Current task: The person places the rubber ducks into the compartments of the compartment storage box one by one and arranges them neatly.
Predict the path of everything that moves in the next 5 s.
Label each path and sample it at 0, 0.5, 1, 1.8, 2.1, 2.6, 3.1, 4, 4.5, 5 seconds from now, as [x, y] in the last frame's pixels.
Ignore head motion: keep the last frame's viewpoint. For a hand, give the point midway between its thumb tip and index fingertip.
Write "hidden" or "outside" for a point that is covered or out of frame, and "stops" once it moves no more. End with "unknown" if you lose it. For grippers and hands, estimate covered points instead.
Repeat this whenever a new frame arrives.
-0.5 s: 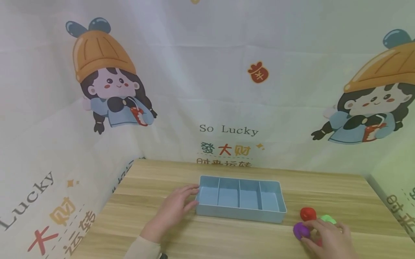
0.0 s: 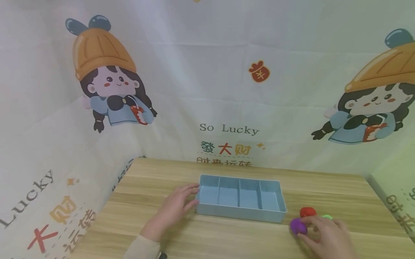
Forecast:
purple rubber duck: [298, 227] [296, 217] [295, 212] [279, 202] [273, 200] [265, 197] [251, 197] [229, 192] [222, 190] [214, 189]
right hand: [287, 222] [283, 214] [280, 207] [267, 199] [262, 197] [254, 195] [242, 195] [222, 189] [215, 187] [208, 185]

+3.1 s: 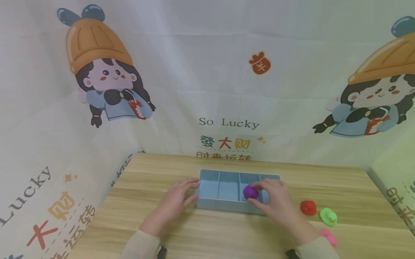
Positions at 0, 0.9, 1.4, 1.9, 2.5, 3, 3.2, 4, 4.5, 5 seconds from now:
purple rubber duck: [251, 192] [230, 187] [222, 185] [215, 184] [211, 183] [209, 185] [208, 185] [209, 188] stops
right hand: [242, 190] [222, 184] [215, 182] [208, 180] [204, 179] [202, 181] stops

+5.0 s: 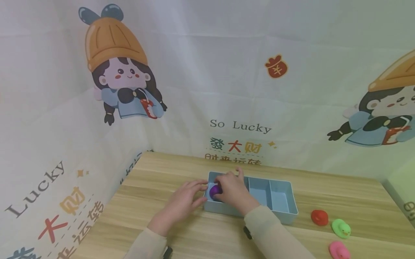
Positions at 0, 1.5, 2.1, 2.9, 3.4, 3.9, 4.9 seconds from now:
right hand: [209, 185] [250, 192] [270, 197] [302, 212] [319, 220] [325, 230] [323, 240]

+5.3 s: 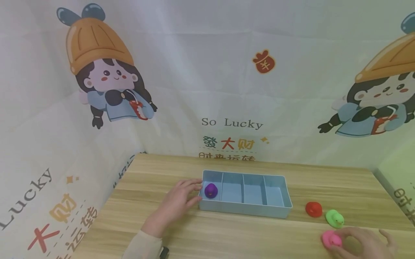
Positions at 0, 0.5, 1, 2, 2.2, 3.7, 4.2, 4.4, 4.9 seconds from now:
pink rubber duck: [331, 240] [325, 231] [318, 221] [305, 208] [301, 206] [266, 192] [257, 189] [252, 188] [246, 187]
right hand: [317, 229] [313, 224] [305, 217] [295, 204] [292, 202] [259, 189] [250, 186] [246, 186] [239, 184]

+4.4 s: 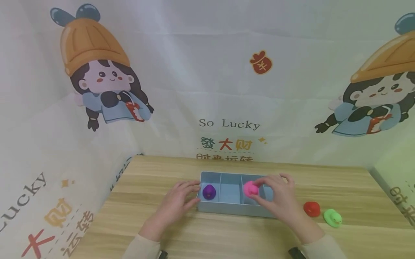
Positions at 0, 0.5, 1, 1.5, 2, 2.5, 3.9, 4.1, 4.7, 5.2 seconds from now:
pink rubber duck: [251, 189] [244, 187] [238, 186] [234, 187] [233, 189] [230, 190] stops
right hand: [244, 186] [238, 185] [232, 182] [227, 183] [225, 185] [223, 186] [223, 189] [222, 189] [221, 184] [235, 186]

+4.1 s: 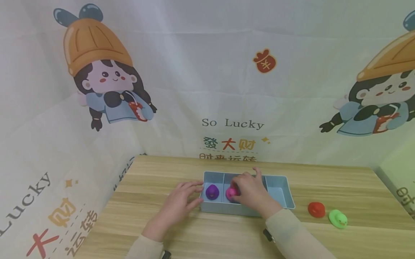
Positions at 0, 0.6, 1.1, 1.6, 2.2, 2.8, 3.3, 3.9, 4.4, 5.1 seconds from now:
right hand: [225, 189] [225, 184] [238, 186] [245, 187] [269, 190] [305, 195] [319, 201] [322, 211] [325, 213] [327, 213]

